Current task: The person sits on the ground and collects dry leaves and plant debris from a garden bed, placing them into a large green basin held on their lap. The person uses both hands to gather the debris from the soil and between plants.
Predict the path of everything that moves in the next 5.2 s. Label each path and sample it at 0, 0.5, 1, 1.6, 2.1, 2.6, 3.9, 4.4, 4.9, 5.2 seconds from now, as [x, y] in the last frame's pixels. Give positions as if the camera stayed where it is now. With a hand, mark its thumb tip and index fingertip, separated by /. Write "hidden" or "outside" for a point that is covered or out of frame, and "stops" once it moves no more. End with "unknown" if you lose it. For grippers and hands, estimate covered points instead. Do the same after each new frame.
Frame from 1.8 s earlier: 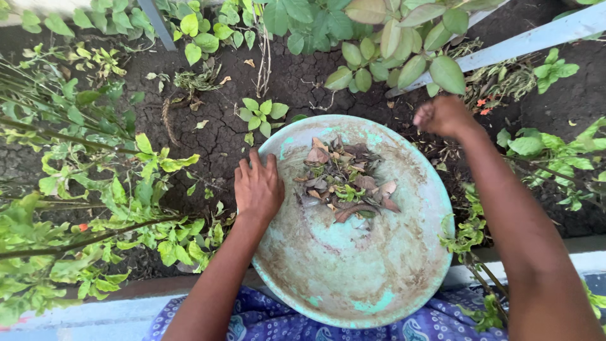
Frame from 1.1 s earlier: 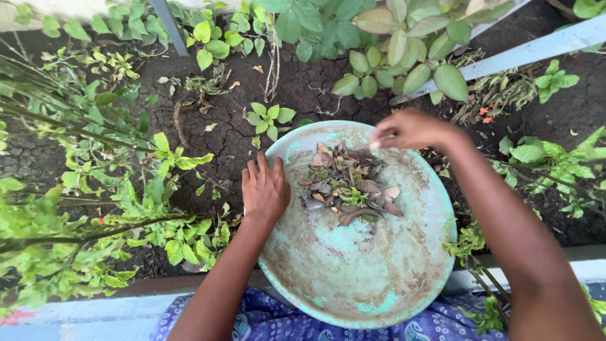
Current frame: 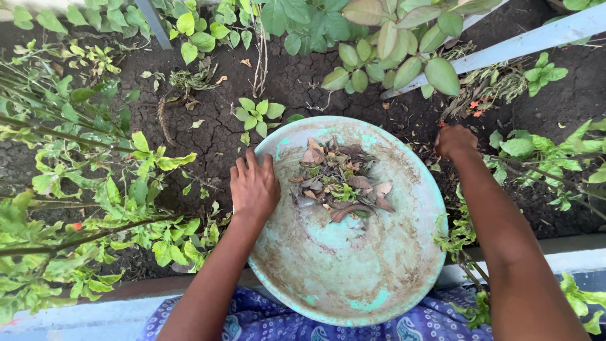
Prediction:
large green basin: [345, 221] [344, 221] [344, 221] [347, 222] [348, 223] [349, 221] [348, 222] [349, 221] [346, 214] [344, 207]
oval brown dry leaf: hidden hidden hidden hidden hidden hidden [480, 82] [493, 81] [428, 134] [390, 157]
right hand: [436, 151]/[442, 139] [411, 138]/[400, 128] [417, 138]/[408, 142] [378, 146]/[370, 138] [468, 111]/[479, 82] [471, 112]/[475, 95] [465, 91]/[481, 75] [471, 98]/[481, 92] [415, 119]/[426, 118] [383, 141]/[398, 131]

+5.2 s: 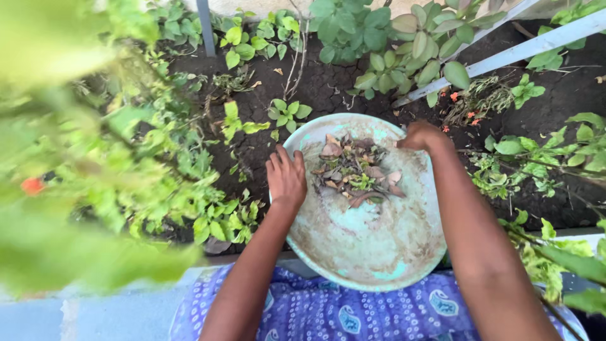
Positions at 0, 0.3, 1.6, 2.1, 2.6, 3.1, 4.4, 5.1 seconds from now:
large green basin: [360, 202] [360, 196] [328, 256] [317, 285] [306, 336] outside outside outside
oval brown dry leaf: [415, 150] [363, 184] outside stops
left hand: [295, 171]/[294, 151] [295, 173]/[291, 151] [256, 243]/[228, 221] [242, 271]/[196, 253] [228, 329]/[179, 321] [188, 336]/[123, 327] [216, 313]/[197, 303] [74, 234]/outside
right hand: [397, 147]/[410, 140] [378, 156]/[386, 133] [422, 216]/[416, 203] [415, 219]/[403, 208] [400, 244]/[387, 235] [419, 210]/[402, 199] [408, 317]/[421, 293] [185, 254]/[188, 228]

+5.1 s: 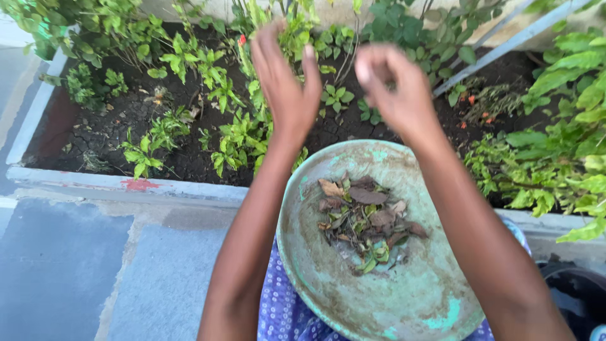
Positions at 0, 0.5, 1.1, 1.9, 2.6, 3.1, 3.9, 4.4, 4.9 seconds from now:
left hand: [306, 48]/[280, 25] [328, 16]/outside [354, 31]/outside [425, 65]/[428, 37] [430, 64]/[427, 39] [431, 74]/[432, 46] [429, 72]/[426, 48] [429, 72]/[420, 51] [429, 69]/[420, 47]
right hand: [359, 71]/[359, 61] [365, 4]/[360, 14] [361, 120]/[355, 128] [434, 69]/[432, 72] [431, 90]/[436, 98] [467, 74]/[450, 81] [407, 175]/[402, 167] [437, 69]/[447, 62] [440, 70]/[440, 69]

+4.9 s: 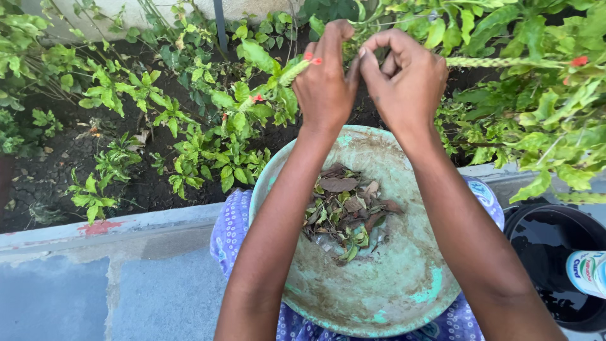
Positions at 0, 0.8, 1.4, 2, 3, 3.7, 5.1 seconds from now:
left hand: [358, 50]/[342, 30] [392, 75]/[361, 39] [562, 106]/[528, 69] [536, 86]/[520, 71] [537, 82]/[515, 71] [535, 78]/[495, 48] [485, 54]/[478, 51]
right hand: [367, 51]/[368, 49] [478, 167]/[471, 164] [536, 140]/[510, 165] [533, 142]/[511, 173] [530, 155]/[505, 162] [590, 108]/[596, 98] [502, 215]/[497, 196]

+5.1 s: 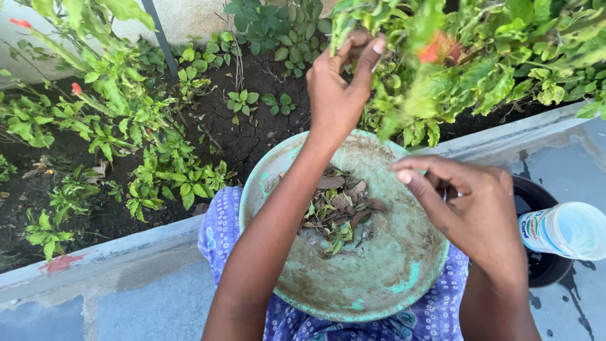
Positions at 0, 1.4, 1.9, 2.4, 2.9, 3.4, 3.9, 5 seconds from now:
left hand: [379, 46]/[376, 44] [398, 116]/[399, 72] [369, 76]/[361, 74] [376, 91]/[354, 93] [372, 106]/[372, 93] [369, 85]/[366, 76] [359, 76]/[364, 69] [374, 81]/[377, 78]
right hand: [406, 175]/[400, 160] [379, 119]/[372, 123] [392, 125]/[386, 125] [390, 106]/[407, 96] [401, 106]/[406, 112] [394, 134]/[401, 117] [370, 159]/[372, 157] [390, 145]/[385, 155]

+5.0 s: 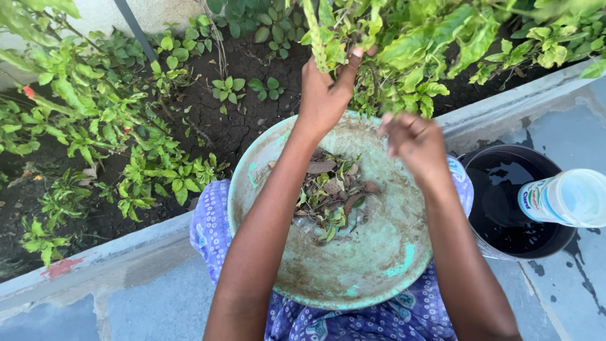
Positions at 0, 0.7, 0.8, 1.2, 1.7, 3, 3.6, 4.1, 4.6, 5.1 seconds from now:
right hand: [385, 120]/[380, 131] [449, 48]/[450, 48] [454, 46]/[452, 51] [425, 91]/[418, 100] [397, 91]/[391, 100] [371, 132]/[369, 140] [384, 115]/[382, 120] [381, 125]/[384, 132] [359, 143]/[350, 138] [378, 83]/[384, 81]

